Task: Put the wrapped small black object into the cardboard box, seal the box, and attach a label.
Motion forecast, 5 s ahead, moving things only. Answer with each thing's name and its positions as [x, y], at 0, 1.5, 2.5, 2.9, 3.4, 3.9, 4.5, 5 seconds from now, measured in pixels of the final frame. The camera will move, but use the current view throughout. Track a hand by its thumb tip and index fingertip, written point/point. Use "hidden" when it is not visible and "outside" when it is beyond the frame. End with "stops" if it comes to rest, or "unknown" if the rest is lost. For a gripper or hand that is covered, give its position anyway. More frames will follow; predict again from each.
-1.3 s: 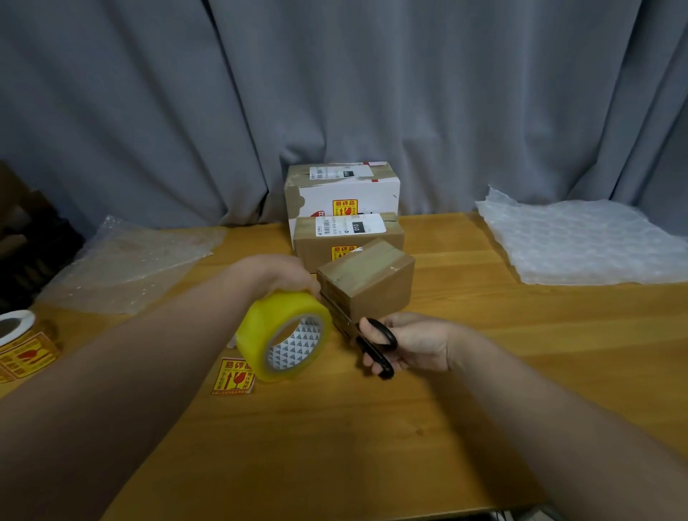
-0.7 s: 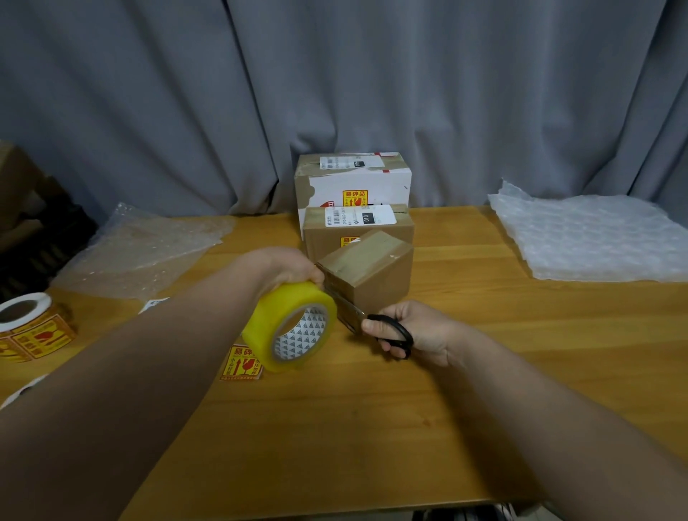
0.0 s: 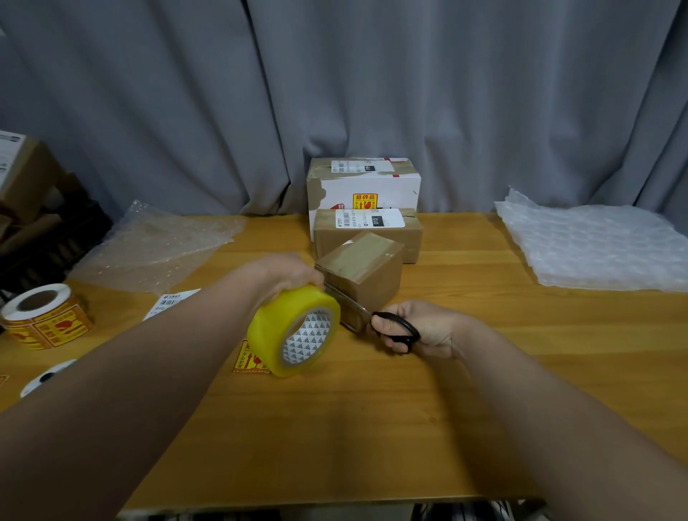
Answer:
yellow packing tape roll: [295, 330] [329, 323] [326, 333] [325, 335] [327, 334] [326, 337] [395, 293] [494, 299]
black-handled scissors: [378, 321] [387, 336] stops
small brown cardboard box: [361, 275] [361, 275] [361, 275] [361, 275] [361, 275] [361, 275] [377, 270] [385, 268]
left hand: [326, 282]/[314, 286] [336, 262]/[335, 266] [335, 258]/[334, 280] [329, 259]/[332, 279] [333, 272]/[334, 249] [332, 277]/[328, 284] [370, 248]/[355, 232] [373, 270]/[373, 237]
right hand: [367, 321]/[373, 335] [380, 263]/[386, 283] [341, 270]/[342, 263] [336, 269]/[334, 274] [338, 271]/[346, 273] [345, 287]/[360, 283] [378, 253]/[389, 223] [456, 317]/[453, 280]

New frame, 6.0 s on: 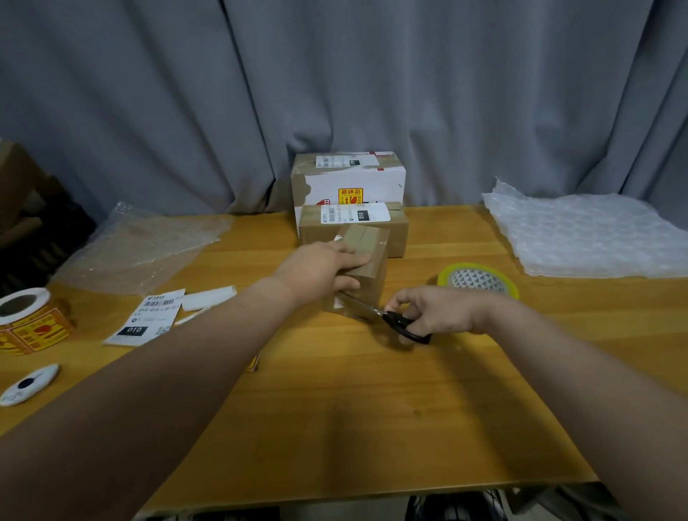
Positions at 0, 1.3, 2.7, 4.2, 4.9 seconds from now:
black-handled scissors: [389, 318] [431, 323] stops
small brown cardboard box: [358, 269] [352, 269] [334, 265] stops
yellow and red fragile sticker: [253, 364] [253, 364] [253, 364] [313, 292] [323, 294]
left hand: [360, 279]/[374, 248] [357, 276]/[360, 246] [281, 274]/[284, 253] [316, 294]/[321, 301] [320, 302]/[326, 302]
right hand: [396, 342]/[383, 324] [387, 271]/[402, 262] [343, 277]/[343, 225] [313, 299]/[308, 283] [327, 294]/[318, 282]

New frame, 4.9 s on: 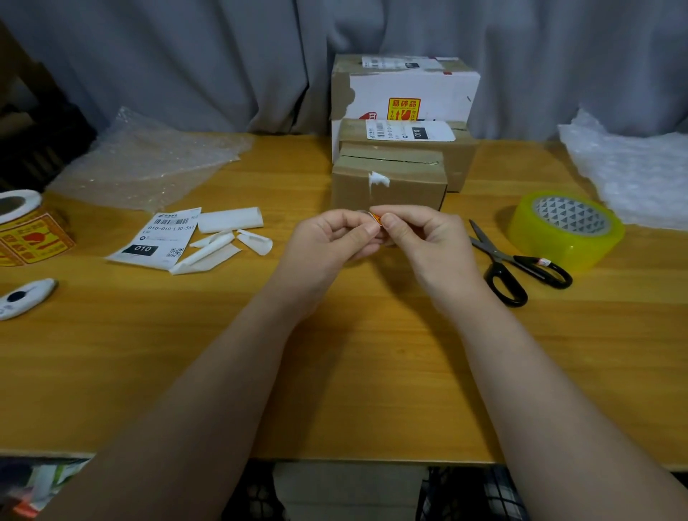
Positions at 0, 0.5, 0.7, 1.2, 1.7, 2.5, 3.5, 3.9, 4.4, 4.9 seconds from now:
yellow and red fragile sticker: [375, 219] [370, 222] [370, 223] [380, 226] [367, 221] [402, 217] [381, 224] [373, 227] [382, 217] [383, 218]
small white sticker backing paper: hidden hidden hidden hidden hidden [375, 219] [254, 274] stops
left hand: [373, 228]/[381, 228] [367, 227]/[373, 225] [368, 231]/[372, 232] [367, 234]/[378, 238] [375, 228]/[379, 236] [364, 227]/[364, 238] [373, 251]/[373, 230] [357, 224]/[352, 225] [358, 198]/[372, 153] [374, 196]/[372, 168]
right hand: [383, 219]/[372, 202] [376, 225]/[370, 217] [373, 229]/[371, 226] [388, 217]/[382, 220] [374, 219]/[361, 226] [408, 198]/[408, 206] [381, 216]/[371, 220] [399, 203]/[392, 218] [382, 204]/[383, 220] [384, 201]/[384, 222]

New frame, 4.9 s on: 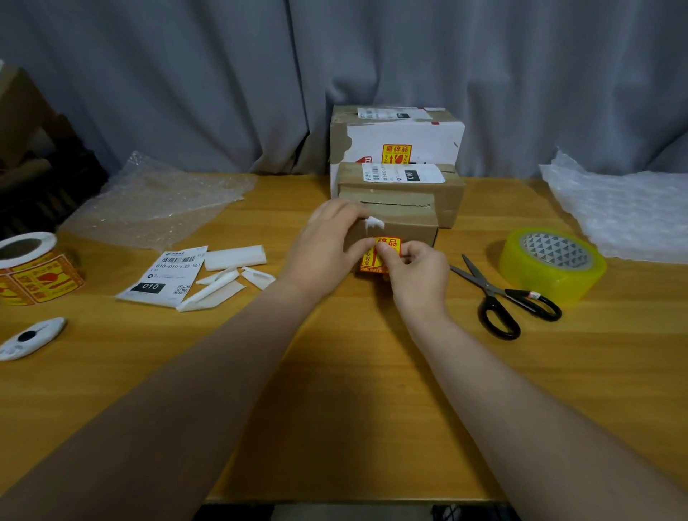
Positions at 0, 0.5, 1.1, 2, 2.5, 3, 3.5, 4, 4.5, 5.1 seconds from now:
white printed shipping label: [165, 276] [165, 276] [165, 276] [165, 276] [165, 276] [165, 276] [199, 266] [235, 190] [379, 241] [377, 265]
left hand: [371, 235]/[369, 210] [370, 231]/[368, 215] [378, 266]/[365, 213] [382, 246]/[362, 215] [372, 224]/[370, 216] [261, 217]/[257, 206] [212, 291]/[189, 266] [245, 223]/[235, 228] [336, 198]/[319, 190] [354, 222]/[360, 238]
right hand: [381, 239]/[381, 259] [392, 238]/[424, 251] [383, 267]/[398, 204] [383, 265]/[395, 204] [392, 250]/[394, 204] [342, 241]/[331, 195] [259, 281]/[253, 269] [254, 218]/[272, 221] [369, 192]/[365, 207] [374, 215]/[405, 174]

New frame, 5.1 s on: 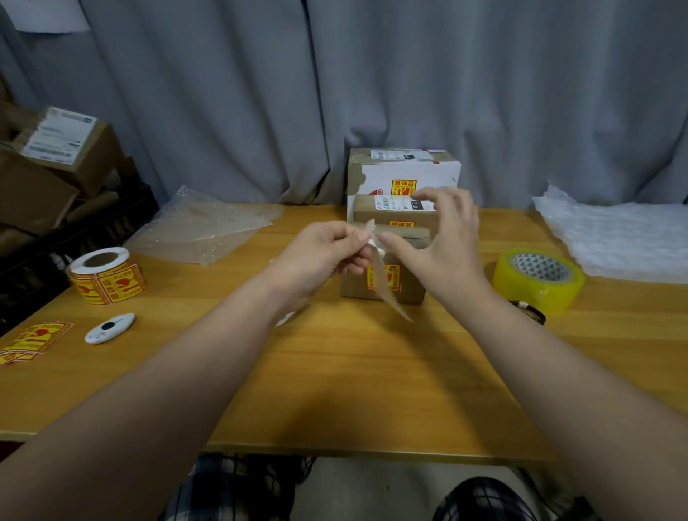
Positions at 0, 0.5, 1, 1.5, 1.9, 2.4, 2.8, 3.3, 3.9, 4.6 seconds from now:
white printed shipping label: [385, 269] [381, 264] [378, 262] [370, 266] [376, 262] [373, 257] [369, 258] [370, 255] [378, 251] [401, 238]
left hand: [368, 236]/[372, 248] [366, 235]/[375, 236] [367, 239]/[374, 241] [367, 242]/[369, 246] [370, 249]/[368, 252] [367, 239]/[373, 250] [373, 244]/[372, 263] [360, 231]/[362, 250] [359, 244]/[364, 260] [305, 254]/[312, 273]
right hand: [382, 231]/[406, 201] [380, 240]/[372, 218] [377, 237]/[369, 222] [370, 240]/[364, 230] [381, 234]/[376, 240] [389, 230]/[374, 235] [373, 233]/[366, 240] [377, 227]/[363, 237] [380, 227]/[382, 235] [429, 219]/[429, 229]

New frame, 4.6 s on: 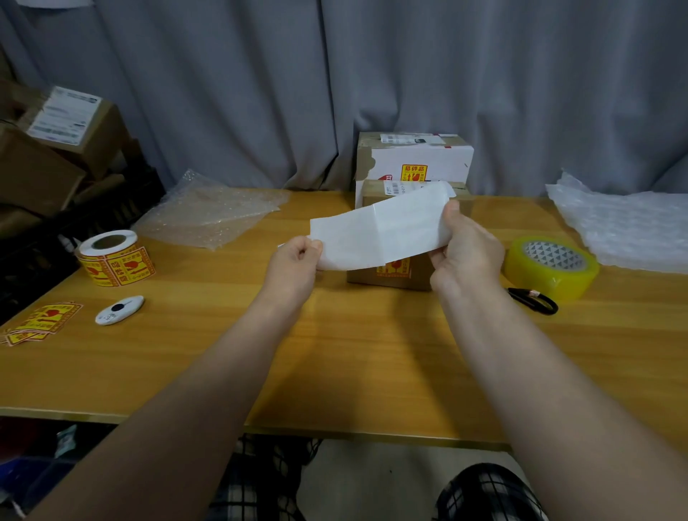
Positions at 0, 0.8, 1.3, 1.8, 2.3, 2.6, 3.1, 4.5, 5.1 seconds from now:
white printed shipping label: [414, 222] [456, 194] [401, 199] [372, 183] [397, 189] [398, 209] [398, 215] [386, 219] [396, 226]
large white label backing sheet: [344, 238] [288, 213] hidden hidden hidden hidden hidden hidden hidden
left hand: [315, 238]/[321, 257] [276, 202]/[279, 215] [393, 174]/[404, 214] [359, 188]/[363, 182] [373, 190]/[371, 180] [366, 200]/[361, 206] [371, 205]/[362, 216] [365, 212]/[347, 207] [381, 220]/[373, 207]
right hand: [443, 203]/[443, 213] [483, 177]/[472, 182] [414, 187]/[405, 180] [372, 220]/[375, 187] [432, 179]/[438, 194] [419, 205]/[431, 209] [422, 208]/[442, 197] [379, 255]/[412, 201] [392, 265]/[420, 204]

